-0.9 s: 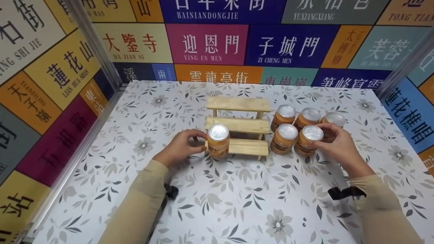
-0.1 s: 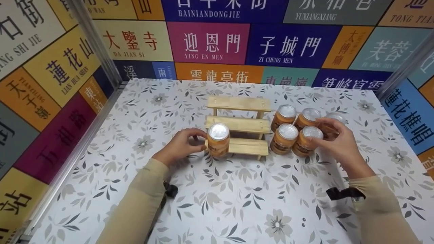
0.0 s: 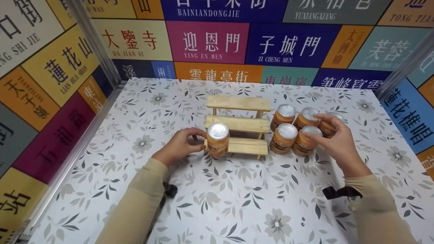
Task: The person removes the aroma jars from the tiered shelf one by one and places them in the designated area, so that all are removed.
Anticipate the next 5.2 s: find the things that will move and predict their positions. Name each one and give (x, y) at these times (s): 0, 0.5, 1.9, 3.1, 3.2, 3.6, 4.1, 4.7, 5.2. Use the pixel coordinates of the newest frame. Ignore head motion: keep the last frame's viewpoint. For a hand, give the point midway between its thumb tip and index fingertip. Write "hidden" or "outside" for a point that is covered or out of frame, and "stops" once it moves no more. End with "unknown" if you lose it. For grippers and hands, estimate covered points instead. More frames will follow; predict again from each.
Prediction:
orange aroma jar with silver lid: (218, 140) (218, 140) (218, 140) (221, 141) (223, 141) (245, 142) (259, 142) (284, 138) (310, 134)
right hand: (313, 121) (288, 120) (235, 130) (225, 132) (228, 132) (250, 134) (266, 134) (292, 130) (317, 124)

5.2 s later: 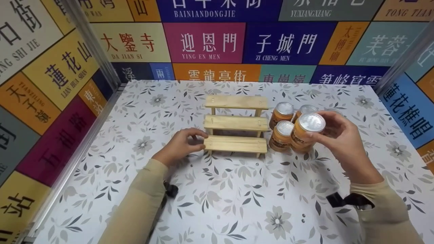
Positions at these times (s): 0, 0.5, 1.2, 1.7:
orange aroma jar with silver lid: (308, 131) (332, 125) (339, 134) (333, 140)
right hand: (314, 121) (338, 115) (346, 124) (339, 130)

